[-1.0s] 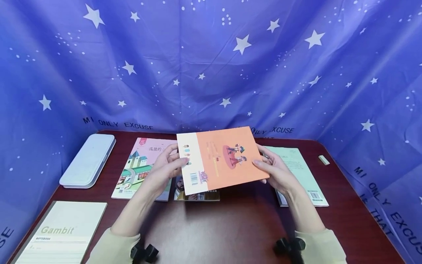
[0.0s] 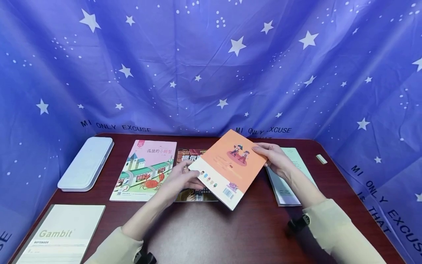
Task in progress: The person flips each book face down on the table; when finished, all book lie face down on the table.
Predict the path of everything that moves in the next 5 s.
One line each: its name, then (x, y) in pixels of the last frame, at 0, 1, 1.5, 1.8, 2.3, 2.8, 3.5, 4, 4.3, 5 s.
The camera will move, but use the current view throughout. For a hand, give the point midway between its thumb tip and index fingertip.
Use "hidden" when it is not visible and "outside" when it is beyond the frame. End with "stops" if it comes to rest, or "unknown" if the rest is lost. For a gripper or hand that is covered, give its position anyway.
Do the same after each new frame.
orange book: (231, 166) (242, 170) (243, 172) (243, 173) (242, 174) (237, 179) stops
Sherlock Holmes book with green back cover: (188, 163) (188, 163) (188, 163) (188, 163) (188, 163) (188, 163) (188, 163) (188, 163) (188, 163) (192, 181)
left hand: (203, 171) (227, 199) (227, 199) (226, 199) (224, 202) (219, 198) (188, 182) (174, 182) (171, 188) (168, 198)
right hand: (255, 147) (251, 145) (251, 149) (252, 149) (252, 150) (250, 149) (219, 146) (208, 154) (208, 157) (207, 162)

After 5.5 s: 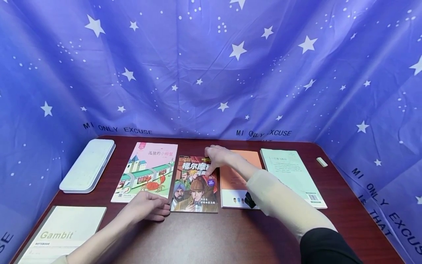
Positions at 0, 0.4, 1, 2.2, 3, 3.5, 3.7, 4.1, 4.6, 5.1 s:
Sherlock Holmes book with green back cover: (196, 183) (195, 183) (195, 184) (197, 185) (198, 185) (197, 183) (197, 181) (198, 172) (207, 162) (211, 157)
left hand: (169, 204) (168, 205) (168, 206) (169, 205) (171, 204) (176, 201) (174, 197) (170, 179) (173, 155) (178, 148)
right hand: (209, 167) (209, 167) (209, 167) (208, 166) (209, 166) (210, 163) (213, 164) (223, 157) (233, 155) (244, 156)

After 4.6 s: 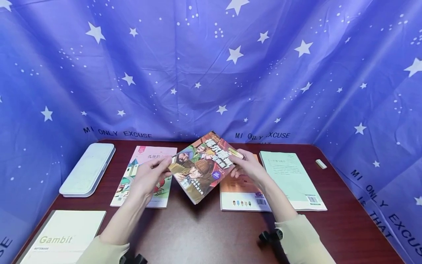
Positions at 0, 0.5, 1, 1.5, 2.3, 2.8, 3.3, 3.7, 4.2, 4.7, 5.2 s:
Sherlock Holmes book with green back cover: (205, 164) (210, 159) (209, 158) (209, 153) (212, 147) (212, 153) (215, 158) (214, 157) (216, 158) (213, 161) (210, 161)
left hand: (172, 158) (177, 151) (175, 150) (174, 149) (176, 149) (177, 146) (179, 150) (176, 149) (180, 150) (183, 155) (183, 152)
right hand: (232, 158) (242, 158) (241, 159) (243, 156) (249, 150) (250, 149) (251, 148) (251, 148) (252, 151) (242, 157) (240, 159)

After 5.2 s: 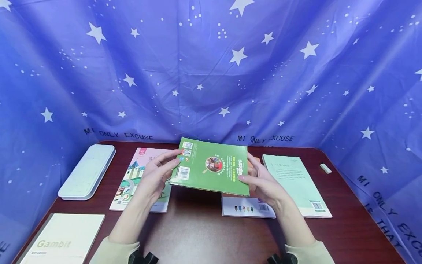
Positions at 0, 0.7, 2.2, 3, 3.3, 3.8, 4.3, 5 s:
Sherlock Holmes book with green back cover: (212, 165) (210, 165) (196, 180) (196, 186) (196, 186) (197, 186) (192, 185) (192, 185)
left hand: (184, 156) (176, 156) (179, 198) (180, 205) (180, 205) (179, 205) (177, 206) (164, 198)
right hand: (243, 163) (240, 155) (214, 154) (210, 165) (210, 165) (210, 165) (209, 165) (202, 155)

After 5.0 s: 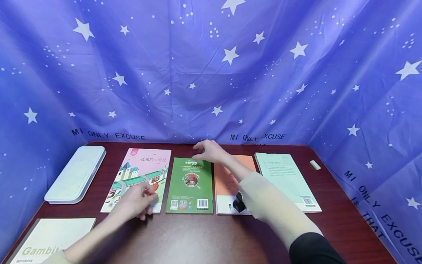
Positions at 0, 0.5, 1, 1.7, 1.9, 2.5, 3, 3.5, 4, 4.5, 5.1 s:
pink book with crab illustration: (138, 177) (138, 177) (138, 177) (138, 177) (138, 179) (137, 178) (138, 177) (139, 176) (156, 177) (188, 174) (204, 164)
left hand: (158, 199) (122, 190) (115, 194) (117, 198) (117, 198) (118, 196) (116, 190) (110, 181) (129, 176) (153, 164) (165, 156)
right hand: (195, 154) (172, 152) (164, 155) (163, 158) (164, 158) (163, 158) (161, 156) (169, 146) (196, 151) (230, 158) (248, 158)

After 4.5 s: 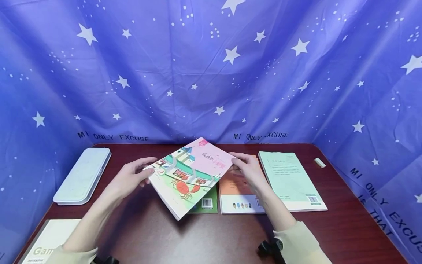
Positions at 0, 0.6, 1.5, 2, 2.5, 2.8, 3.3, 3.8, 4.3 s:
pink book with crab illustration: (191, 174) (208, 164) (208, 158) (210, 151) (212, 146) (212, 148) (213, 159) stops
left hand: (157, 165) (169, 156) (166, 153) stops
right hand: (233, 157) (251, 157) (255, 156) (257, 153) (258, 151) (259, 149) (258, 151) (257, 148) (259, 147)

